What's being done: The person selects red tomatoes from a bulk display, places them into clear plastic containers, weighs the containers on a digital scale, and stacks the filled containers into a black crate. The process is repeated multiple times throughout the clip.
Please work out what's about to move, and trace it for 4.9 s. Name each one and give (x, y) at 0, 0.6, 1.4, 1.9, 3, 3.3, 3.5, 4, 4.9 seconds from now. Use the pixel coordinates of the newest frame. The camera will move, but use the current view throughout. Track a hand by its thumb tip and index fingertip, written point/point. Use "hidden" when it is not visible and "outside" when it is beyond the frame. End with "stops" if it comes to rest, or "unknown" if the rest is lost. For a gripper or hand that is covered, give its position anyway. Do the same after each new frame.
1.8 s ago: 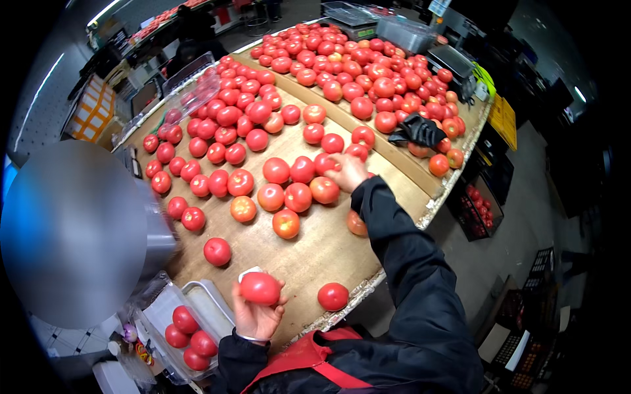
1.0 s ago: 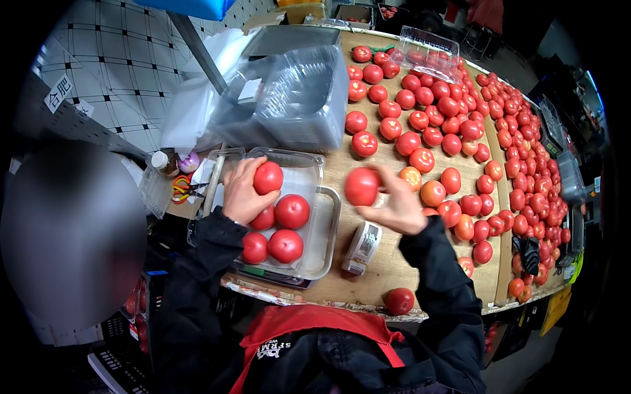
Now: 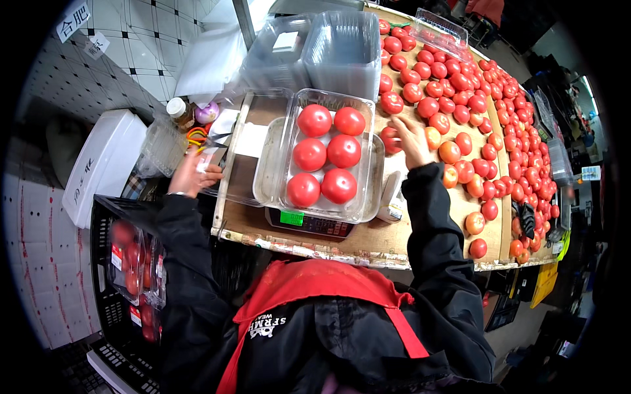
clear plastic clamshell container: (323, 154) (324, 152) (324, 169) (321, 166) (321, 168) stops
red tomato: (314, 120) (314, 120) (361, 161) (358, 163) (361, 164) (361, 164) (361, 164) (361, 164) (359, 169)
red tomato: (349, 121) (349, 121) (355, 193) (348, 192) (353, 196) (353, 196) (353, 196) (351, 195) (348, 193)
red tomato: (343, 151) (343, 151) (324, 186) (319, 184) (320, 188) (320, 188) (320, 188) (320, 188) (316, 181)
red tomato: (339, 185) (339, 185) (291, 182) (289, 181) (286, 180) (286, 180) (286, 180) (286, 180) (281, 166)
red tomato: (303, 189) (303, 189) (293, 148) (295, 147) (289, 147) stops
red tomato: (310, 155) (310, 155) (328, 153) (327, 154) (325, 155) (325, 155) (325, 155) (325, 155) (281, 178)
strip of tape: hidden hidden hidden hidden (374, 235) (375, 221) (371, 236) (340, 188) hidden
left hand: (191, 147)/(212, 156) (311, 194)/(313, 169) (247, 179)/(250, 188) (245, 175)/(243, 179) (371, 255)/(370, 257) (354, 270)/(354, 271) (359, 267)/(358, 269) (303, 254)/(306, 253) (289, 212)/(292, 210)
right hand: (395, 119)/(390, 119) (363, 102)/(362, 109) (370, 206)/(363, 211) (356, 203)/(348, 208) (379, 220)/(371, 216) (381, 216)/(370, 218) (379, 216)/(374, 218) (326, 207)/(326, 201) (377, 190)/(370, 184)

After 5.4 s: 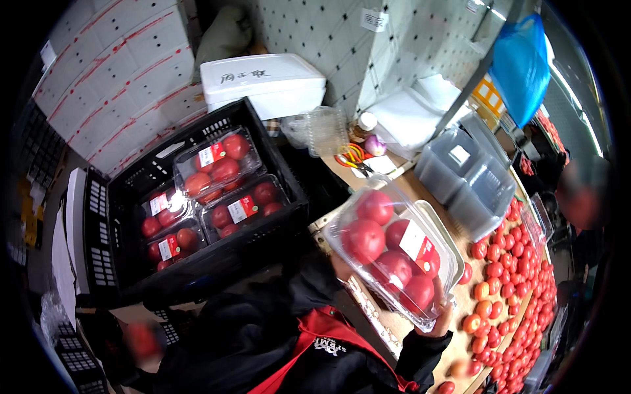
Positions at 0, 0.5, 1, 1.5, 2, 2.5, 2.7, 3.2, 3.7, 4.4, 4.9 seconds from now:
clear plastic clamshell container: (391, 252) (235, 205) (234, 203) hidden hidden hidden hidden hidden hidden hidden hidden
clear plastic clamshell container: hidden hidden (494, 188) (487, 185) (505, 170) (441, 257) (442, 256) (440, 254) stops
white liner sheet: hidden hidden hidden (408, 120) (394, 111) (473, 234) (450, 261) (444, 254) (445, 254) (453, 252) (453, 252)
red tomato: (426, 262) (267, 183) hidden hidden hidden hidden hidden hidden hidden hidden hidden
red tomato: (418, 293) (266, 215) hidden hidden hidden hidden hidden hidden hidden hidden hidden
red tomato: (391, 270) (232, 222) hidden hidden hidden hidden hidden hidden hidden hidden hidden
red tomato: (363, 239) (201, 227) hidden hidden hidden hidden hidden hidden hidden hidden hidden
red tomato: (375, 208) (201, 199) hidden hidden hidden hidden hidden hidden hidden hidden hidden
red tomato: hidden hidden hidden hidden hidden (495, 309) (495, 309) (495, 309) (488, 307) (459, 295) (410, 278)
left hand: (364, 240)/(376, 229) (184, 210)/(199, 207) (205, 182)/(203, 166) (388, 119)/(390, 113) (378, 91)/(377, 91) (447, 225)/(449, 221) (435, 258)/(438, 255) (417, 265)/(426, 256) (406, 267)/(426, 266) (425, 256)/(437, 256) (423, 253)/(426, 252)
right hand: (442, 302)/(434, 273) (280, 186)/(278, 183) (484, 204)/(482, 203) (498, 211)/(495, 214) (517, 198)/(519, 201) (437, 295)/(440, 297) (433, 291)/(435, 294) (427, 289)/(429, 291) (491, 305)/(494, 311) (466, 305)/(475, 285) (455, 285)/(463, 275)

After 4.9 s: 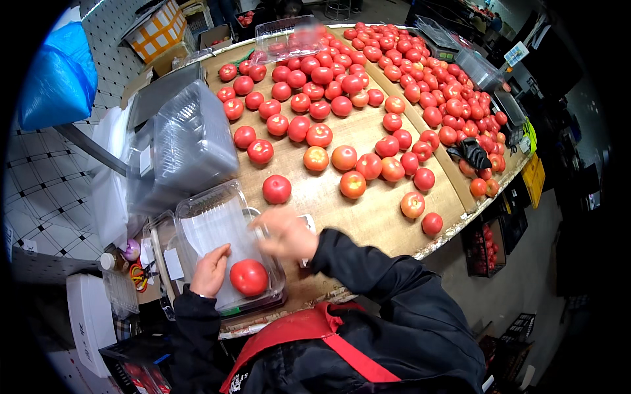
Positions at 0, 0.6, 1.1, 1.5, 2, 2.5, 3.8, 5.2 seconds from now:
red tomato: (318, 136) (317, 135) (242, 237) (241, 237) (236, 240) stops
red tomato: hidden hidden hidden hidden (263, 88) (234, 106) (234, 100) (234, 100)
left hand: (223, 257)/(226, 247) (243, 274)/(232, 256) (214, 235)/(237, 225) (255, 252)/(234, 220) (275, 168)/(261, 144) (241, 114)/(220, 107) (290, 117)/(276, 113) (259, 74)/(256, 79)
right hand: (261, 243)/(253, 226) (307, 143)/(322, 123) (292, 199)/(279, 185) (324, 241)/(320, 231) (392, 131)/(389, 136) (367, 71)/(374, 70) (350, 82)/(346, 79) (321, 50)/(324, 54)

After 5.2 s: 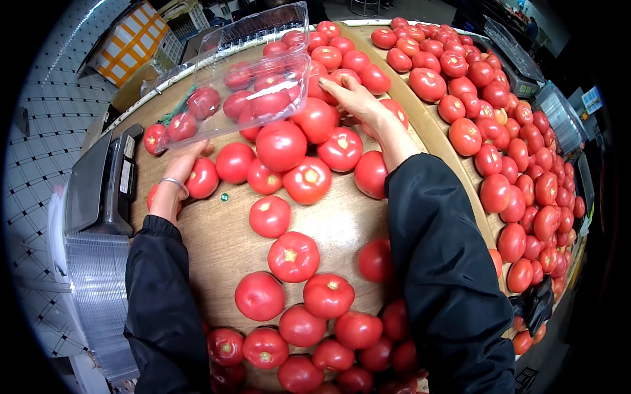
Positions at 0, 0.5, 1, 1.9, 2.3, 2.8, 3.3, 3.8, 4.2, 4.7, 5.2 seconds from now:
red tomato: hidden hidden hidden hidden hidden (258, 384) (265, 348) hidden outside outside outside
red tomato: (161, 199) (161, 199) (161, 199) (159, 202) (205, 260) (256, 328) stops
left hand: (204, 140)/(208, 143) (281, 210)/(270, 187) (335, 344)/(302, 291) (210, 344)/(180, 331) (250, 364)/(208, 337) outside (286, 351)/(249, 327) unknown
right hand: (321, 82)/(334, 84) (295, 123)/(315, 113) (309, 254)/(326, 247) (164, 219)/(160, 178) (199, 279)/(214, 233) outside/(393, 361) (450, 389)/(451, 379) outside outside outside (416, 362)/(443, 330)

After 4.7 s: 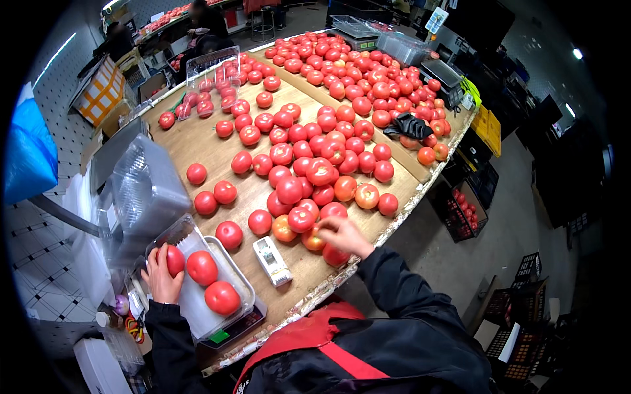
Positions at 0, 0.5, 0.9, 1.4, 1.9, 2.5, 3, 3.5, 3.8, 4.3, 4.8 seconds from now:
clear plastic clamshell container: (197, 279) (197, 279) (197, 279) (197, 279) (197, 279) (197, 279) (197, 279) (197, 279) (199, 275) (183, 292) (193, 277)
red tomato: hidden (345, 164) (334, 169) (267, 255) (260, 264) (194, 316) (191, 295) stops
orange-red tomato: (364, 130) (364, 130) (364, 130) (342, 116) (336, 120) (304, 197) (294, 238) (299, 223) (280, 193) hidden hidden
left hand: (179, 275)/(163, 246) (221, 298)/(205, 278) (287, 231)/(289, 223) (233, 249)/(263, 234) (230, 259)/(256, 243) (210, 320)/(177, 310) (207, 306)/(181, 281) (146, 338)/(138, 332) (153, 339)/(148, 334) (146, 340)/(152, 317) (209, 317)/(188, 306)
right hand: (318, 234)/(318, 227) (341, 176)/(341, 151) (336, 180)/(329, 166) (336, 117)/(347, 107) (346, 108)/(335, 113) (316, 186)/(291, 185) (301, 230)/(284, 221) (296, 220)/(295, 207) (274, 197)/(283, 170) (220, 201)/(224, 200) (187, 215)/(194, 219)

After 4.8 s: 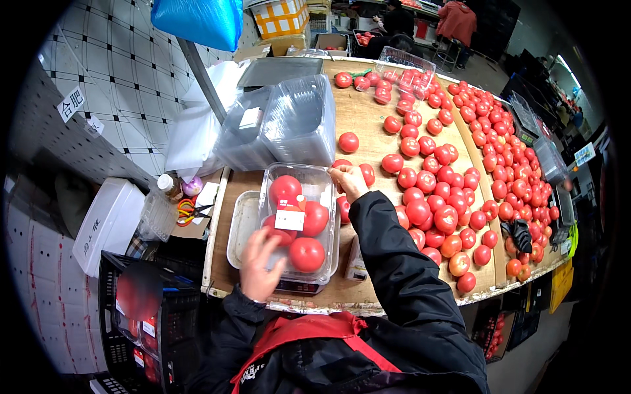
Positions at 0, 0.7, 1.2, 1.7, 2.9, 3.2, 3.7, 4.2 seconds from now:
clear plastic clamshell container: (296, 219) (284, 231) (284, 235) (284, 235) (284, 235) (284, 235) (290, 231) (279, 234)
red tomato: (307, 254) (252, 249) (250, 245) (250, 245) (250, 245) (250, 245) (256, 240) (242, 238)
red tomato: (313, 218) (293, 246) (287, 252) (287, 252) (287, 252) (287, 252) (298, 246) (284, 246)
red tomato: (285, 190) (314, 215) (318, 227) (318, 227) (318, 227) (318, 227) (322, 226) (310, 233)
red tomato: (278, 230) (270, 219) (272, 218) (272, 218) (272, 218) (272, 218) (279, 215) (269, 221)
strip of tape: hidden hidden hidden hidden (355, 283) (291, 246) (304, 234) hidden
left hand: (283, 259)/(273, 237) (235, 261)/(239, 267) (231, 257)/(239, 260) (349, 259)/(347, 261) (329, 325)/(329, 326) (284, 306)/(285, 306) (277, 290)/(278, 290) (268, 266)/(269, 262)
right hand: (329, 169)/(332, 177) (344, 251)/(342, 256) (345, 276)/(340, 276) (350, 283)/(345, 281) (358, 280)/(352, 278) (282, 262)/(282, 256) (331, 247)/(344, 251) (335, 241)/(326, 237)

